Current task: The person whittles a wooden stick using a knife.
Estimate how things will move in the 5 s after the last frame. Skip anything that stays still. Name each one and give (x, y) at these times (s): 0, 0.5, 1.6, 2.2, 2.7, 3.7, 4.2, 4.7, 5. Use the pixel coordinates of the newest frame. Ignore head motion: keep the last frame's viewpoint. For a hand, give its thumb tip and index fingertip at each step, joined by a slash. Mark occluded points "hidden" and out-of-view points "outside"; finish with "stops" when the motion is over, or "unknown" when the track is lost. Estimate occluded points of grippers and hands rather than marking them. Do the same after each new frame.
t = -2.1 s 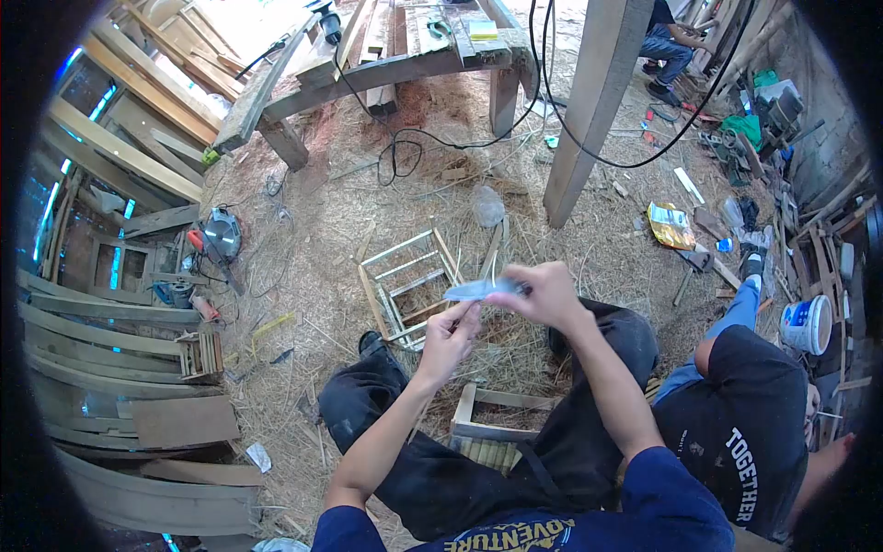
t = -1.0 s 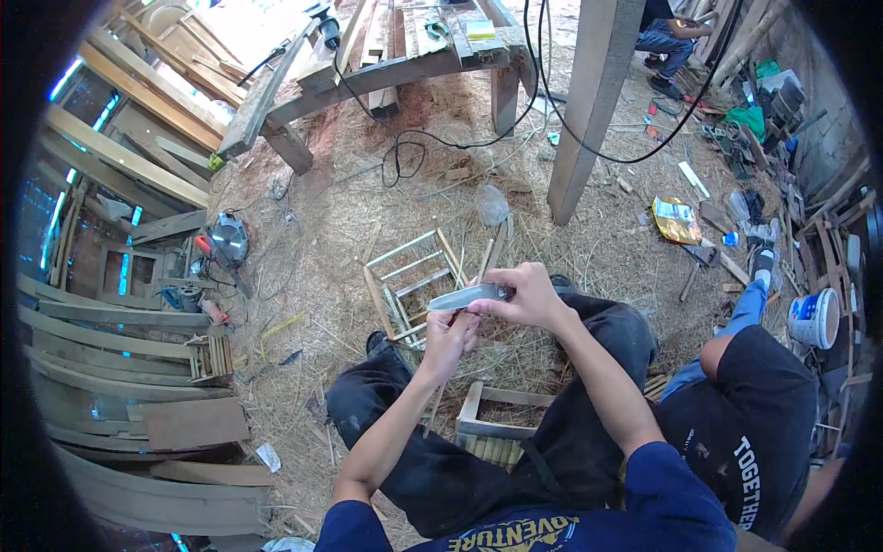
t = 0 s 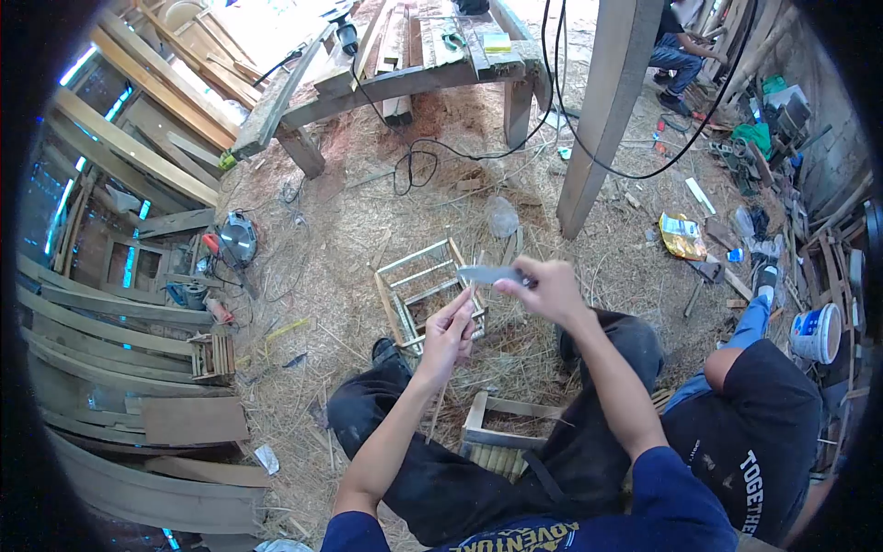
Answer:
knife with steel blade and dark handle: (502, 275) (529, 254) (489, 289) (511, 264) (476, 303) (483, 306) (516, 271) (501, 269) (502, 278)
long thin wooden stick: (454, 345) (484, 313) (403, 220) (462, 195) (510, 192) (502, 212) (504, 228) (489, 220) (501, 215)
left hand: (469, 306)/(475, 289) (505, 302)/(508, 284) (461, 279)/(476, 282) (456, 285)/(468, 295) (475, 302)/(483, 303) (472, 315)/(482, 323) (469, 329)/(477, 341) (472, 312)/(470, 277) (471, 306)/(479, 291)
right hand: (498, 287)/(513, 274) (515, 268)/(521, 267) (468, 295)/(468, 302) (505, 273)/(503, 267) (479, 315)/(494, 297) (489, 318)/(509, 293) (518, 283)/(542, 268) (503, 283)/(531, 273) (505, 290)/(529, 280)

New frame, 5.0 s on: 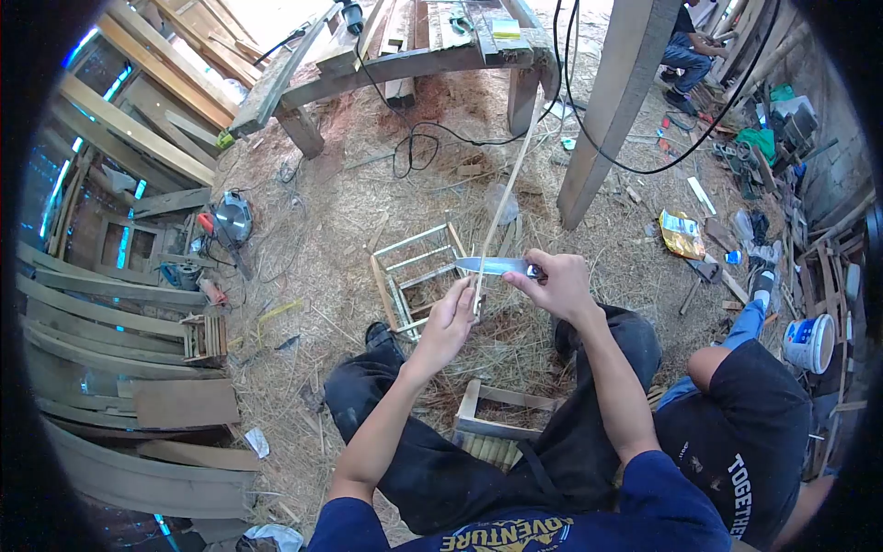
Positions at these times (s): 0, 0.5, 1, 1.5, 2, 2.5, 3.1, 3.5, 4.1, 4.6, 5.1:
knife with steel blade and dark handle: (504, 266) (477, 279) (496, 277) (508, 254) (489, 265) (495, 283) (504, 261) (481, 277) (512, 273) (474, 289) (496, 263)
long thin wooden stick: (505, 201) (506, 227) (512, 238) (484, 263) (478, 264) (496, 291) (469, 308) (473, 314) (465, 330) (460, 341) (457, 336)
left hand: (471, 294)/(479, 279) (478, 293)/(487, 301) (480, 312)/(487, 322) (474, 294)/(477, 291) (474, 275)/(483, 279) (489, 302)/(503, 300) (473, 298)/(483, 290) (481, 296)/(493, 294) (477, 314)/(494, 303) (472, 298)/(487, 294) (475, 301)/(488, 296)
right hand: (506, 278)/(531, 270) (487, 293)/(506, 277) (510, 285)/(528, 267) (516, 267)/(537, 256) (496, 279)/(518, 266) (505, 296)/(523, 276) (509, 278)/(529, 268) (492, 292)/(511, 274) (518, 287)/(540, 276) (487, 300)/(506, 284) (504, 275)/(523, 262)

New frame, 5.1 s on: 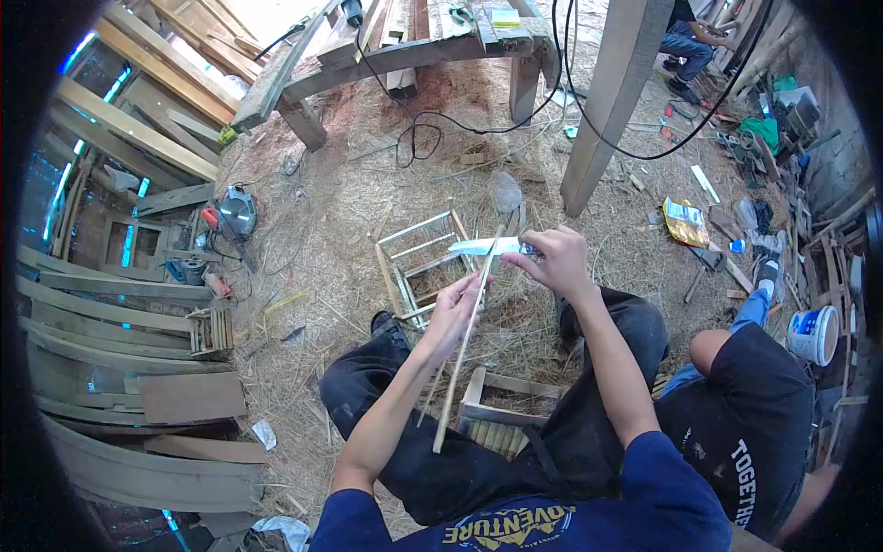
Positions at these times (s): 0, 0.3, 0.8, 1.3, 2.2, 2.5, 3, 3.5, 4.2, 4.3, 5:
knife with steel blade and dark handle: (498, 247) (499, 247) (483, 264) (494, 265) (498, 254) (486, 261) (508, 245) (537, 230) (528, 212) (526, 211) (521, 217)
long thin wooden stick: (461, 320) (462, 319) (461, 326) (461, 330) (459, 342) (460, 338) (480, 344) (504, 319) (481, 321) (484, 313) (487, 298)
left hand: (478, 285)/(491, 280) (476, 281)/(493, 283) (476, 281)/(489, 281) (477, 284)/(491, 285) (480, 288)/(492, 295) (480, 281)/(493, 287) (504, 288)/(516, 296) (515, 282)/(525, 288) (491, 273)/(502, 263) (497, 272)/(505, 259) (497, 281)/(511, 274)
right hand: (507, 258)/(525, 246) (509, 261)/(527, 248) (493, 273)/(516, 271) (495, 265)/(507, 272) (499, 263)/(519, 264) (501, 274)/(506, 252) (522, 258)/(519, 245) (530, 225)/(529, 228) (522, 225)/(530, 219) (518, 228)/(523, 222) (512, 239)/(512, 245)

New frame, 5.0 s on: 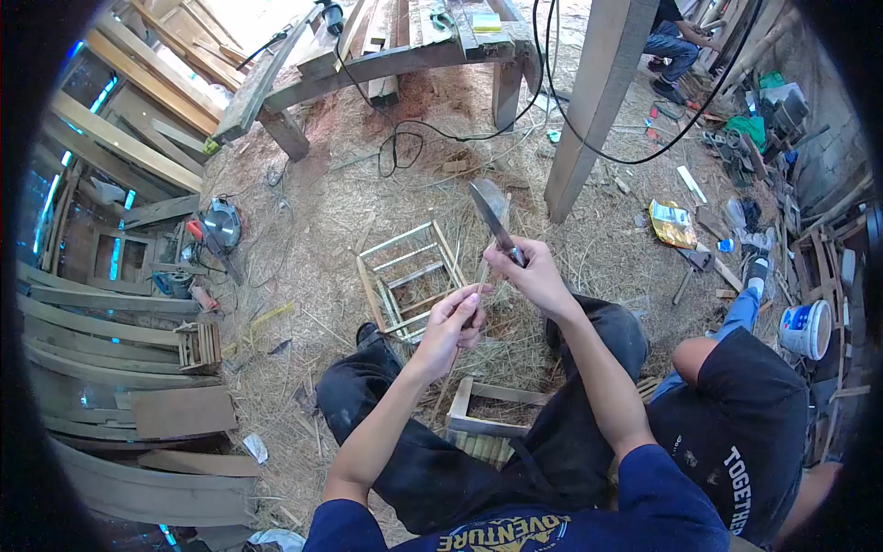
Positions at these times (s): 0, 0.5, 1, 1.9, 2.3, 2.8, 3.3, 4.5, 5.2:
knife with steel blade and dark handle: (499, 230) (515, 215) (554, 216) (472, 249) (464, 257) (496, 251) (492, 268) (444, 287) (447, 301)
long thin wooden stick: (466, 315) (464, 308) (451, 289) (398, 193) (385, 179) (466, 173) (471, 163) (468, 184) (461, 197)
left hand: (476, 297)/(491, 288) (475, 300)/(485, 284) (449, 302)/(453, 281) (457, 275)/(460, 267) (449, 274)/(458, 273) (452, 281)/(455, 273) (463, 284)/(472, 284) (443, 285)/(459, 293) (445, 302)/(455, 320)
right hand: (490, 253)/(490, 259) (498, 235)/(500, 233) (530, 223)/(536, 216) (464, 271)/(464, 274) (458, 280)/(460, 278) (476, 263)/(479, 258) (472, 271)/(464, 261) (461, 293)/(473, 280) (457, 310)/(476, 291)

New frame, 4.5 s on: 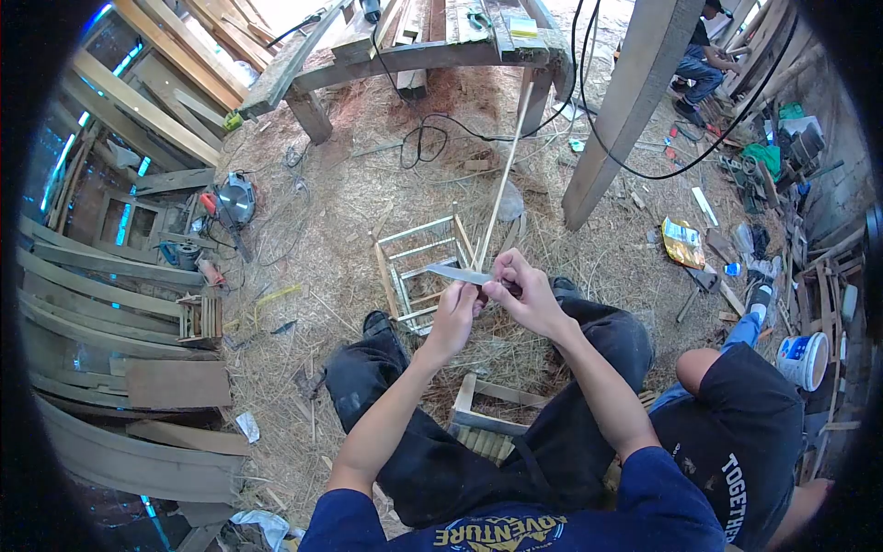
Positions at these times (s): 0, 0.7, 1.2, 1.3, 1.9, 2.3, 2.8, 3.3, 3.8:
knife with steel blade and dark handle: (472, 277) (473, 292) (513, 249) (513, 249) (494, 264) (488, 269) (476, 268) (503, 262) (515, 238)
long thin wooden stick: (504, 179) (497, 191) (512, 208) (514, 203) (475, 185) (504, 204) (512, 183) (514, 191) (480, 255)
left hand: (471, 276)/(484, 285) (473, 291)/(480, 310) (473, 301)/(468, 321) (469, 293)/(466, 314) (478, 275)/(488, 272) (491, 280)/(498, 287) (487, 276)/(497, 279) (485, 286)/(497, 278) (465, 291)/(477, 288)
right hand: (488, 285)/(500, 273) (483, 301)/(502, 284) (518, 260)/(543, 256) (518, 259)/(544, 255) (506, 273)/(528, 256) (500, 282)/(525, 264) (492, 280)/(514, 261) (512, 275)/(540, 259) (522, 250)/(547, 244)

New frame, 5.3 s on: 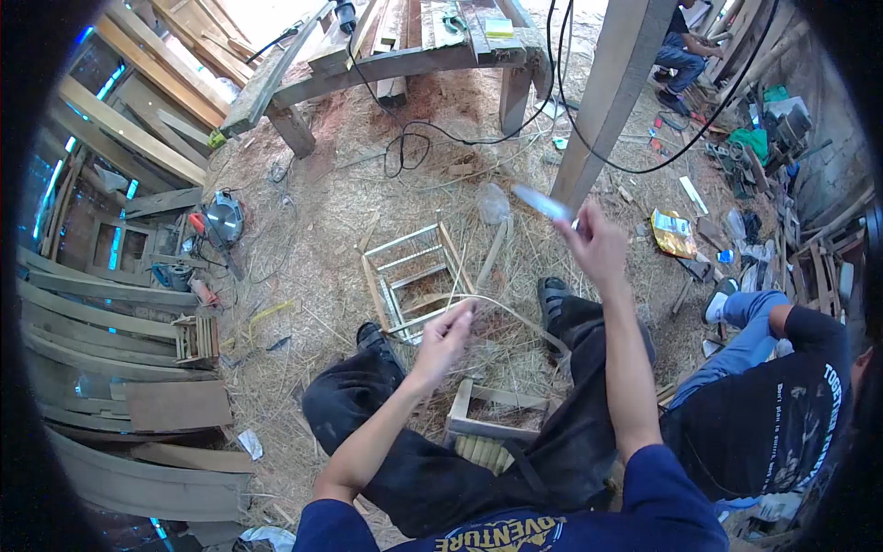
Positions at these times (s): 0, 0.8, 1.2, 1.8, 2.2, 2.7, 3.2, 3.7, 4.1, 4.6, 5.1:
knife with steel blade and dark handle: (553, 210) (466, 259) (466, 261) (453, 281) (459, 290) (501, 239) (469, 258) (477, 263) (565, 201) (453, 270) (455, 268)
long thin wooden stick: (457, 283) (467, 247) (473, 245) (471, 250) (478, 250) (470, 278) (447, 283) (470, 289) (451, 304) (454, 253) (462, 253)
left hand: (469, 318)/(477, 304) (461, 276)/(467, 262) (463, 278)/(469, 265) (456, 281)/(469, 272) (463, 292)/(467, 273) (461, 299)/(469, 294) (449, 283)/(459, 276) (473, 293)/(483, 279) (454, 307)/(468, 300) (451, 268)/(452, 248) (459, 269)/(457, 252)
right hand: (556, 223)/(585, 229) (475, 271)/(497, 254) (483, 256)/(475, 285) (467, 292)/(482, 272) (468, 301)/(494, 273) (505, 254)/(537, 243) (478, 268)/(507, 256) (486, 275)/(518, 259) (566, 214)/(594, 221) (471, 281)/(484, 262) (481, 276)/(484, 268)

